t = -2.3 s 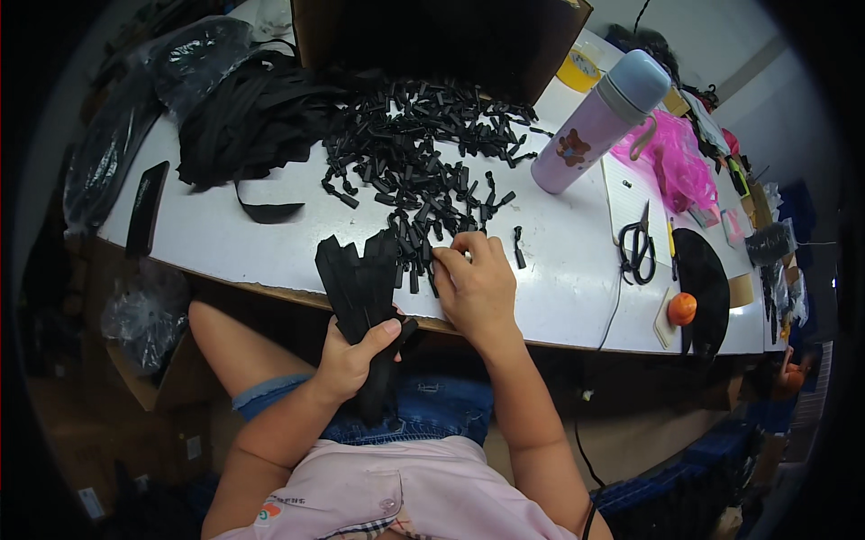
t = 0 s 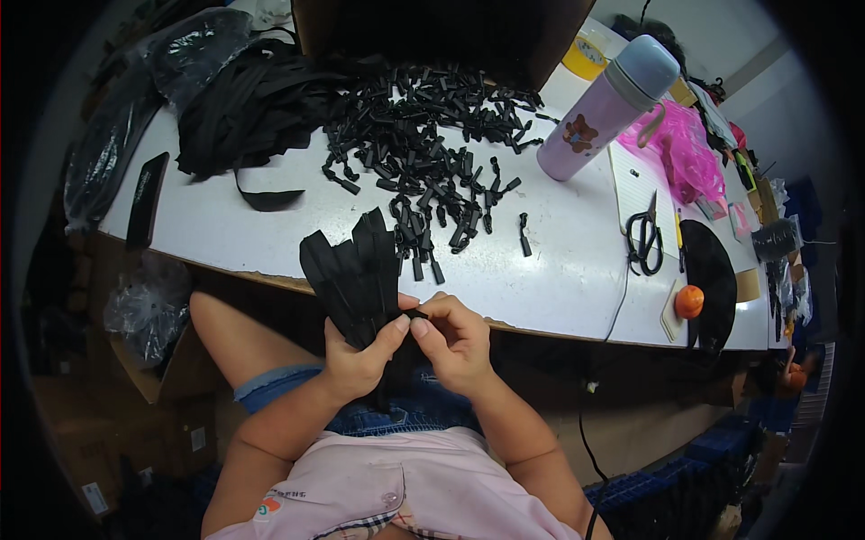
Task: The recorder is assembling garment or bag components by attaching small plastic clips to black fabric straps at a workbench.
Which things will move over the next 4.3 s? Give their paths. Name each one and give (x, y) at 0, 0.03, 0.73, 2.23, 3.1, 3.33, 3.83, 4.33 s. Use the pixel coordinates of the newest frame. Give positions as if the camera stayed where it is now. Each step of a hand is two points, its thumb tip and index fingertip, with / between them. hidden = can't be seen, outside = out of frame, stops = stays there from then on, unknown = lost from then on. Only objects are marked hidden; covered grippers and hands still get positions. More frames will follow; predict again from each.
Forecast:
bundle of black fabric straps: (359, 290) (360, 290) (358, 300) (362, 307) (401, 318) (388, 300) (363, 276) (333, 304)
single black fabric strap: hidden hidden hidden hidden (446, 301) (451, 291) (436, 454) hidden
small black zipper clip: (416, 313) (417, 313) (416, 316) (415, 334) hidden hidden hidden hidden
left hand: (406, 318)/(406, 301) (405, 319)/(407, 301) (407, 331)/(405, 316) (407, 334)/(406, 324) (421, 359)/(433, 347) (402, 327)/(422, 326) (376, 276)/(398, 286) (319, 232)/(337, 217)
right hand: (417, 323)/(418, 319) (417, 324)/(417, 321) (426, 331)/(427, 321) (417, 349)/(418, 336) (450, 291)/(427, 295) (474, 280)/(440, 282) (474, 386)/(455, 378) (431, 334)/(416, 280)

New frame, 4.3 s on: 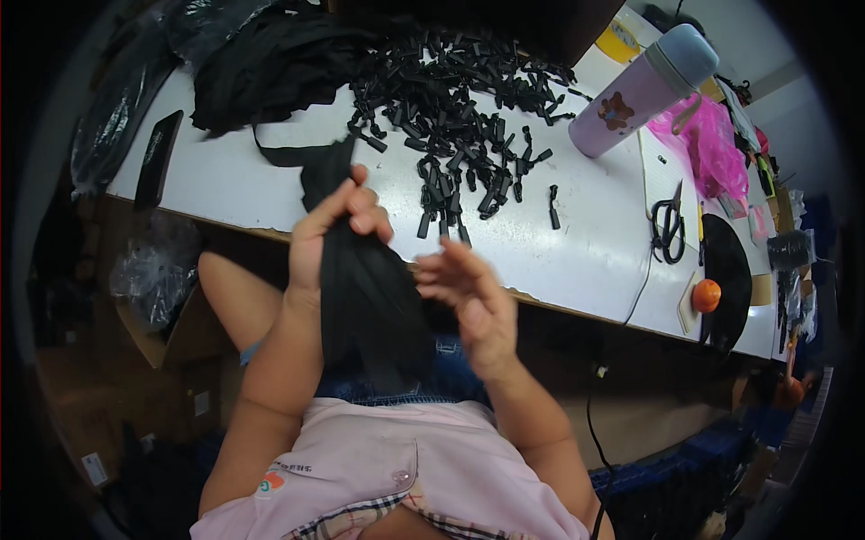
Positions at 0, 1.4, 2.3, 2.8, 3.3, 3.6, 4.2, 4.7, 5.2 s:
bundle of black fabric straps: (354, 263) (371, 252) (385, 243) (391, 261) (377, 248) (376, 247) (377, 254) (377, 251) (366, 238)
small black zipper clip: hidden hidden (521, 185) (456, 265) (451, 268) (449, 264) (447, 282) (445, 274) hidden
left hand: (343, 186)/(364, 172) (425, 300)/(421, 279) (424, 281)/(427, 272) (441, 295)/(439, 275) (435, 287)/(436, 262) (433, 287)/(434, 265) (435, 292)/(441, 270) (430, 296)/(436, 275) (419, 276)/(419, 268)
right hand: (459, 300)/(444, 243) (444, 287)/(448, 287) (524, 214)/(523, 197) (468, 291)/(465, 276) (453, 289)/(459, 272) (451, 290)/(454, 281) (449, 295)/(450, 290) (448, 299)/(446, 291) (427, 320)/(434, 306)

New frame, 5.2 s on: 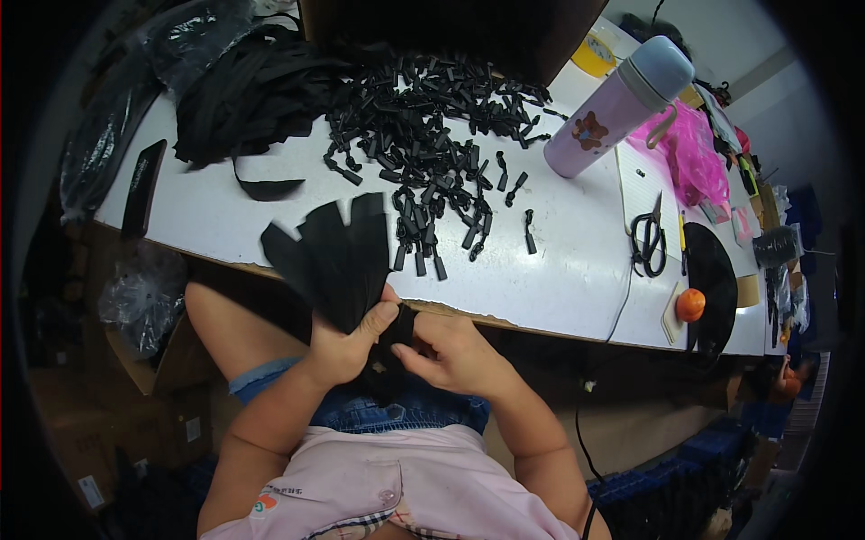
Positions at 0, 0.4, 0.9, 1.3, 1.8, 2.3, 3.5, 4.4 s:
bundle of black fabric straps: (341, 274) (358, 284) (380, 294) (367, 285) (352, 321) (367, 280) (361, 286) (356, 291)
small black zipper clip: (477, 250) (477, 250) (477, 250) (477, 250) (477, 250) (483, 236) (424, 315) (421, 316)
left hand: (393, 308)/(393, 301) (402, 333)/(402, 305) (419, 325)/(418, 304) (409, 326)/(411, 316) (418, 337)/(414, 331) (412, 314)/(406, 300) (409, 321)/(411, 301) (411, 327)/(411, 306)
right hand: (404, 349)/(410, 336) (425, 318)/(426, 302) (422, 316)/(428, 292) (425, 328)/(423, 324) (427, 328)/(426, 325) (487, 269)/(489, 261) (429, 322)/(429, 319) (424, 326)/(420, 321)

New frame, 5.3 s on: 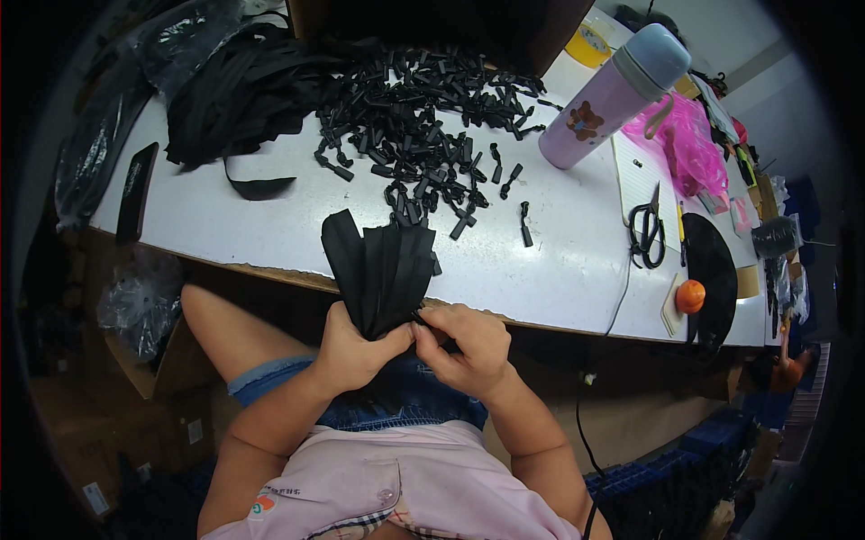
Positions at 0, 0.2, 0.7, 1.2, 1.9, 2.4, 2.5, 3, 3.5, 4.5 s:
bundle of black fabric straps: (377, 283) (374, 290) (378, 301) (339, 265) (335, 275) (345, 271) (349, 271) (360, 275) stops
small black zipper clip: hidden hidden hidden hidden hidden hidden (471, 201) (479, 218) (430, 293) (419, 289)
small black zipper clip: (459, 225) (459, 225) (459, 225) (459, 225) (459, 225) (459, 225) (468, 239) (464, 254) (456, 255) (456, 255)
left hand: (408, 327)/(413, 308) (412, 333)/(414, 309) (418, 343)/(417, 313) (389, 299)/(390, 294) (396, 316)/(391, 303) (383, 297)/(387, 286) (384, 297)/(390, 285) (400, 314)/(399, 296) (413, 316)/(408, 302) (413, 311)/(412, 293)
right hand: (421, 325)/(425, 313) (423, 328)/(427, 316) (428, 335)/(427, 326) (397, 358)/(401, 339) (409, 314)/(404, 314) (466, 236)/(467, 205) (482, 239)/(480, 211) (488, 250)/(487, 239) (450, 302)/(449, 292) (433, 311)/(430, 286)

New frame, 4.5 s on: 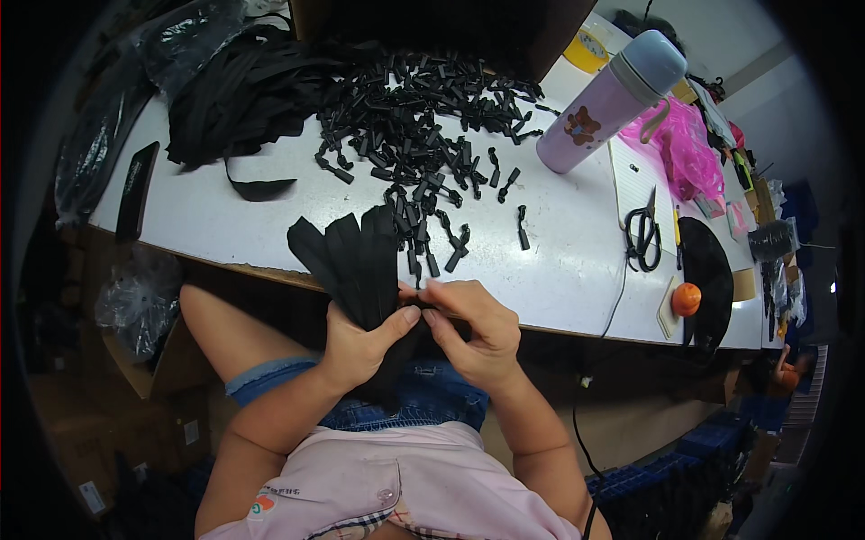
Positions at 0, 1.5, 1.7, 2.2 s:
bundle of black fabric straps: (357, 277) (346, 271) (377, 287) (358, 283)
left hand: (413, 312)/(412, 294) (399, 311)/(398, 306) stops
right hand: (433, 312)/(430, 287) (407, 342)/(413, 330) (419, 304)/(425, 278) (420, 318)/(415, 316)

